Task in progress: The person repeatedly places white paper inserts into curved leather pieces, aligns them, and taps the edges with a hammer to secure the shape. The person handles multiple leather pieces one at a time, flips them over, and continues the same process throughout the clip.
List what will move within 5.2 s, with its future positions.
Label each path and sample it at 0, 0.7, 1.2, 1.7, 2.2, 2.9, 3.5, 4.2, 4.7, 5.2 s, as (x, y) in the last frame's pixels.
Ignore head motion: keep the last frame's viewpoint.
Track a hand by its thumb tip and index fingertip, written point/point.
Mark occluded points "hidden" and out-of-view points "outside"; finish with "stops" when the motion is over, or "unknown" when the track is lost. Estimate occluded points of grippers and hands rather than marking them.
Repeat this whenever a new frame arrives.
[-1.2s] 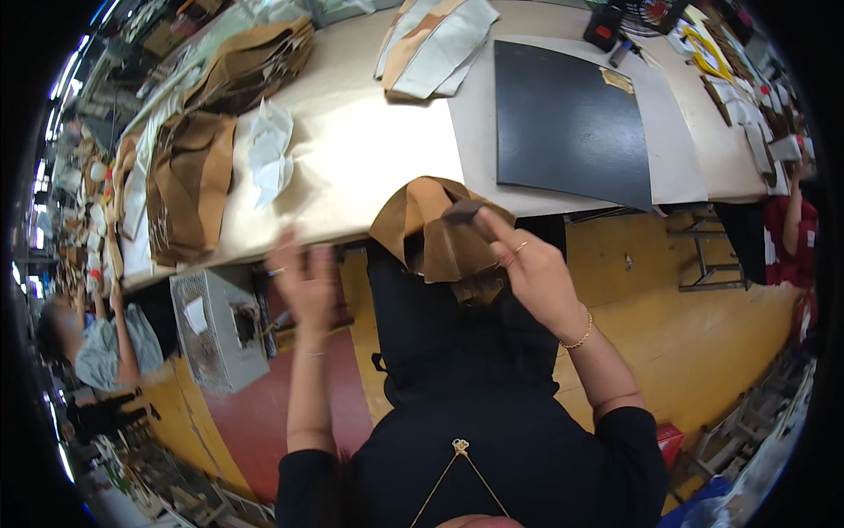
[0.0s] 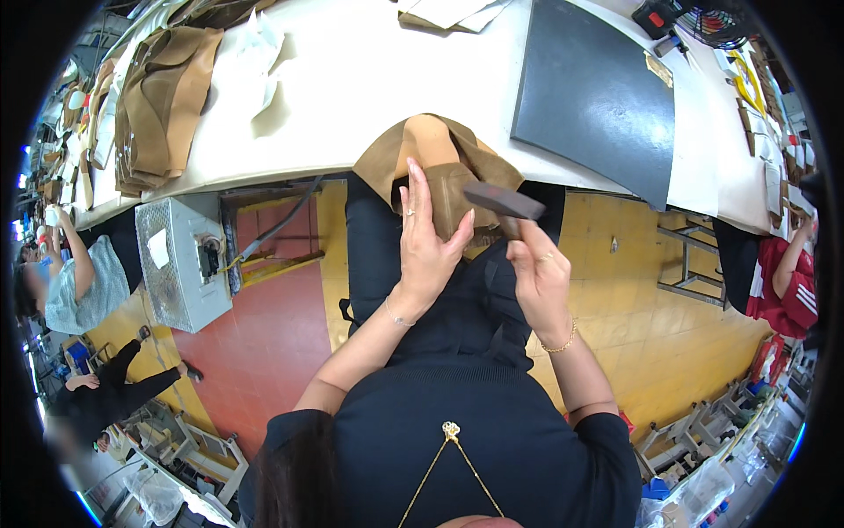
wooden-handled hammer: (514, 238) (491, 201) (485, 199) (514, 256) (517, 227) (638, 170) stops
brown and tan leather shoe upper: (438, 172) (437, 171) (436, 170) (442, 168) (438, 168) (441, 172) (438, 166) (439, 166) (426, 99) (419, 117)
left hand: (467, 217)/(411, 161) (483, 215)/(413, 172) (478, 217)/(415, 168) (475, 219)/(414, 169) (474, 218)/(407, 166) (454, 230)/(423, 175) (443, 243)/(425, 188) (424, 220)/(420, 177) (317, 101)/(308, 109) (247, 55)/(239, 89)
right hand: (509, 241)/(510, 206) (501, 192)/(463, 150) (502, 193)/(457, 156) (509, 251)/(468, 216) (516, 227)/(519, 191) (562, 135)/(570, 108) (446, 244)/(462, 181) (465, 221)/(471, 180) (535, 85)/(549, 93) (590, 41)/(605, 68)

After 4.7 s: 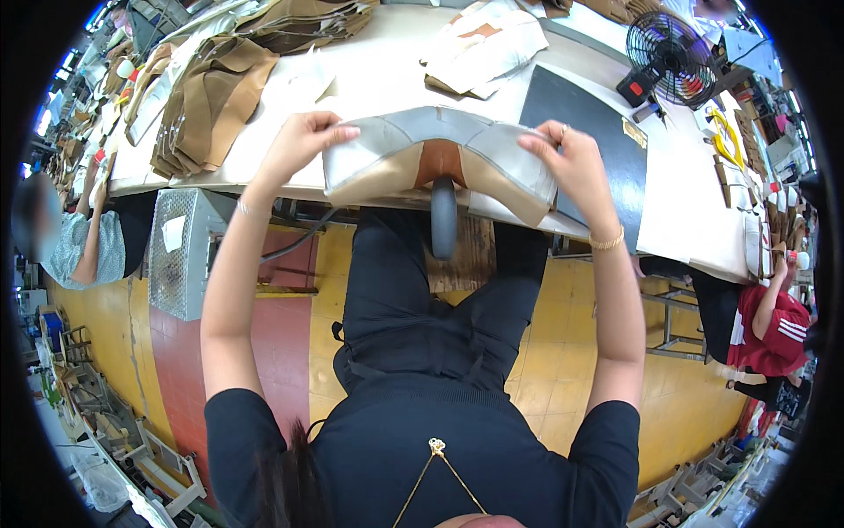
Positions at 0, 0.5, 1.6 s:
brown and tan leather shoe upper: (439, 143) (437, 149) outside
left hand: (355, 133)/(345, 139) (322, 79)/(305, 104) outside
right hand: (522, 140)/(533, 148) (559, 102)/(575, 124) outside

